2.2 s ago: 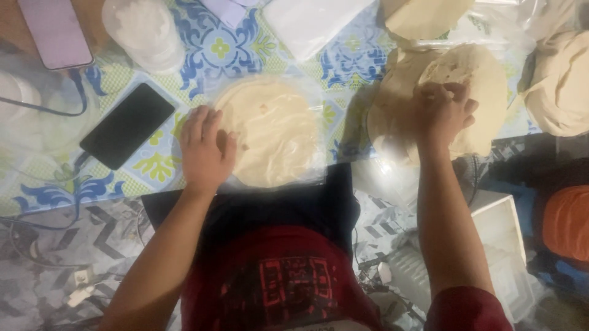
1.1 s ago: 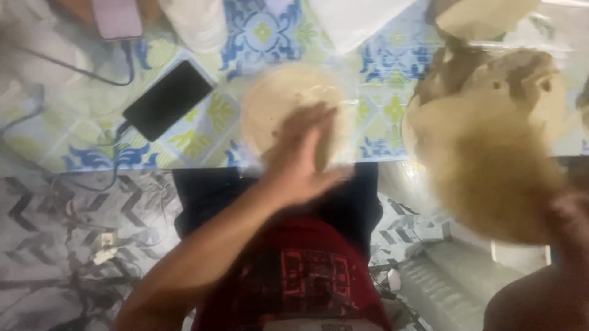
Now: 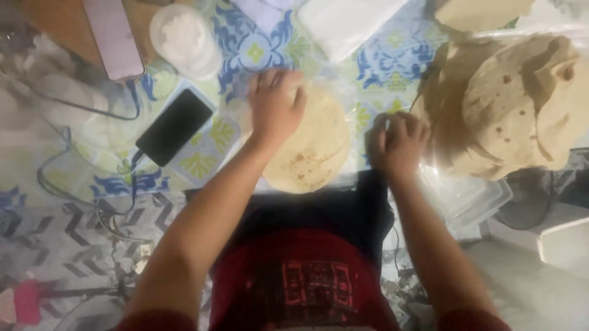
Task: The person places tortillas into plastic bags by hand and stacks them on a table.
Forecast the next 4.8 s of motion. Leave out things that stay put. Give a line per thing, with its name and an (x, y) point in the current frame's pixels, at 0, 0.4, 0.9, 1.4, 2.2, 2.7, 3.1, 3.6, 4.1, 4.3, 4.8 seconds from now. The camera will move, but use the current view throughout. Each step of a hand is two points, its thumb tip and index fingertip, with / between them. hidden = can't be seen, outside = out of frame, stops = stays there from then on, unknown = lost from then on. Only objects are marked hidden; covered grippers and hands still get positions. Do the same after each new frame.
round tortilla: (515, 103) (515, 103) (515, 103) (515, 103) (515, 103) (515, 103) (515, 103) (515, 103) (564, 123) (537, 122) (329, 192)
clear plastic sheet: hidden (384, 2) (347, 31) (302, 121) (369, 103) (309, 119) (305, 127) stops
left hand: (300, 92)/(298, 78) outside (298, 23)/(294, 20) (280, 136)/(284, 136) (304, 123)/(284, 101) (283, 128)/(253, 104) (268, 141)/(245, 114) (280, 134)/(262, 110) (281, 136)/(267, 113) (294, 142)/(278, 112) (295, 172)/(303, 162)
right hand: (383, 132)/(388, 117) (389, 126)/(395, 117) (386, 124)/(391, 114) (329, 167)/(356, 139) (426, 112)/(413, 108) (370, 144)/(383, 133) (356, 157)/(378, 140) (436, 127)/(463, 108) outside outside/(582, 123) (413, 173)/(409, 160)

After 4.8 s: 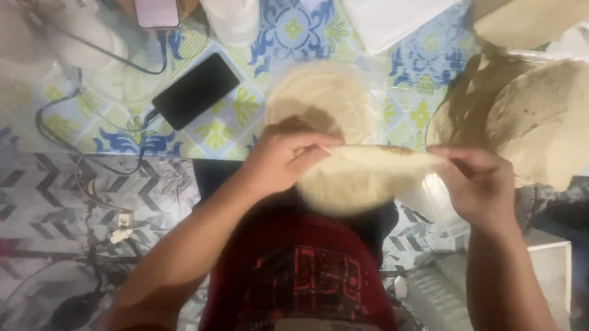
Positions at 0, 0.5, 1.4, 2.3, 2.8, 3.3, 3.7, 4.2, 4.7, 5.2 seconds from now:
round tortilla: (368, 175) (323, 121) stops
clear plastic sheet: hidden hidden hidden hidden outside outside outside (474, 65) (389, 134) (393, 145)
left hand: (327, 154)/(338, 144) (279, 155)/(290, 143) (288, 103)/(272, 91) (329, 122)/(323, 94) (384, 28)/(386, 26) (382, 12)/(383, 14) outside (400, 151)/(408, 136) (361, 194)/(354, 192) (364, 217)/(361, 213)
right hand: (438, 166)/(437, 153) (356, 171)/(351, 154) (343, 125)/(350, 103) (379, 132)/(386, 110) (381, 139)/(394, 119) (376, 144)/(390, 120) (379, 140)/(395, 114) (403, 146)/(396, 141) (420, 167)/(403, 169) (423, 177)/(412, 176)

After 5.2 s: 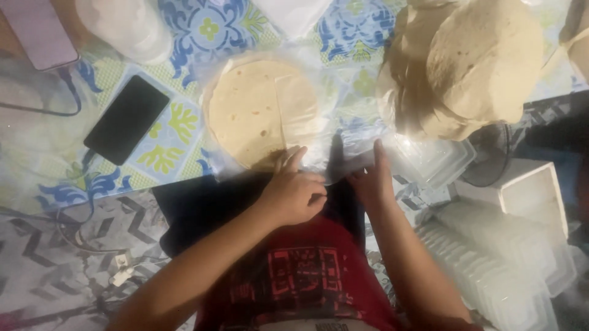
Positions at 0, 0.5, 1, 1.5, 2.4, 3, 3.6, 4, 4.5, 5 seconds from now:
clear plastic sheet: (333, 124) (349, 124) (361, 95) (351, 104) (258, 117) stops
left hand: (323, 202)/(321, 199) (356, 172)/(354, 159) (282, 36)/(287, 36) (307, 94)/(299, 94) (221, 126)/(218, 119) (246, 135)/(230, 106) (234, 132)/(221, 114) (231, 130)/(218, 113) (235, 130)/(224, 115) (237, 133)/(223, 120)
right hand: (374, 145)/(367, 146) (388, 152)/(375, 154) (429, 142)/(414, 156) (400, 108)/(370, 77) (314, 131)/(321, 139) (279, 130)/(280, 99) (434, 59)/(438, 54) (504, 71)/(534, 72) (515, 108)/(467, 77) (448, 71)/(415, 49)

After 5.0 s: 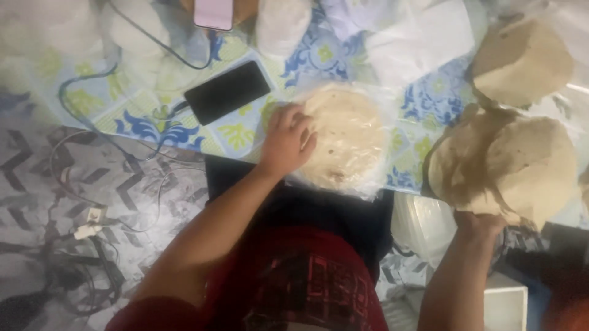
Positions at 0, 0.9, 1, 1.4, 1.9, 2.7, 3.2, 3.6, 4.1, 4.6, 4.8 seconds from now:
round tortilla: (532, 167) (502, 148) (502, 148) (501, 149) (500, 148) (576, 176) (476, 222) (412, 150) (338, 132) (336, 137) (336, 137)
large loose pile of tortillas: (502, 167) (485, 140) stops
left hand: (313, 135)/(309, 119) (304, 131)/(303, 115) (304, 131)/(303, 116) (302, 133)/(301, 116) (303, 132)/(303, 116) (301, 135)/(300, 117) (371, 178)/(364, 126) (350, 134)/(357, 132) (284, 155)/(296, 154) (286, 157)/(290, 156) (286, 156)/(289, 155)
right hand: (493, 166)/(472, 137) (445, 153)/(457, 147) (450, 150)/(467, 142) (446, 153)/(460, 156) (453, 154)/(460, 157) (558, 181)/(559, 183) (531, 229)/(526, 223) (452, 160)/(450, 155) (360, 186)/(354, 170) (350, 86)/(360, 68) (363, 66)/(367, 60)

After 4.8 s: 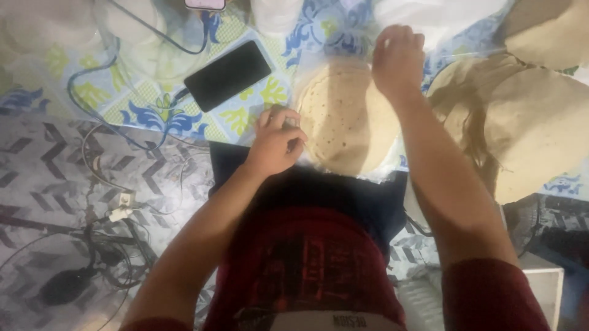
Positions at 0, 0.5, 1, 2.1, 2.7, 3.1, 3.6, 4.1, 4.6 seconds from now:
clear plastic sheet: (433, 20) (428, 56) (383, 94) (344, 122) stops
left hand: (299, 144)/(301, 143) (345, 75)/(334, 53) (346, 84)/(327, 48) (319, 130)/(322, 103) (313, 124)/(311, 102) stops
right hand: (383, 46)/(388, 39) (516, 16)/(483, 19) (425, 108)/(425, 112) (415, 136)/(424, 122) (487, 136)/(492, 133) (470, 138)/(492, 132) (511, 136)/(518, 131) (492, 153)/(494, 144) (490, 153)/(493, 142)

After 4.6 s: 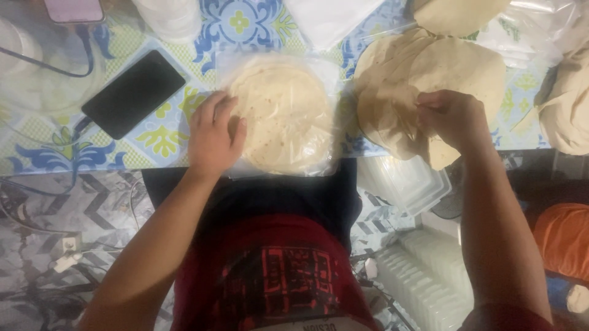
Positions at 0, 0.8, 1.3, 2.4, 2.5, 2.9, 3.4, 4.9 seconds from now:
round tortilla: (458, 94) (457, 92) (458, 91) (412, 156) (408, 162) (336, 134) (275, 119) (306, 131)
left hand: (243, 122)/(234, 100) (243, 122)/(234, 100) (243, 122)/(234, 100) (298, 146)/(279, 98) (323, 180)/(309, 124) (262, 146)/(272, 135) (229, 163)/(242, 147) (336, 16)/(332, 5)
right hand: (423, 114)/(423, 103) (403, 110)/(418, 111) (434, 98)/(440, 104) unknown

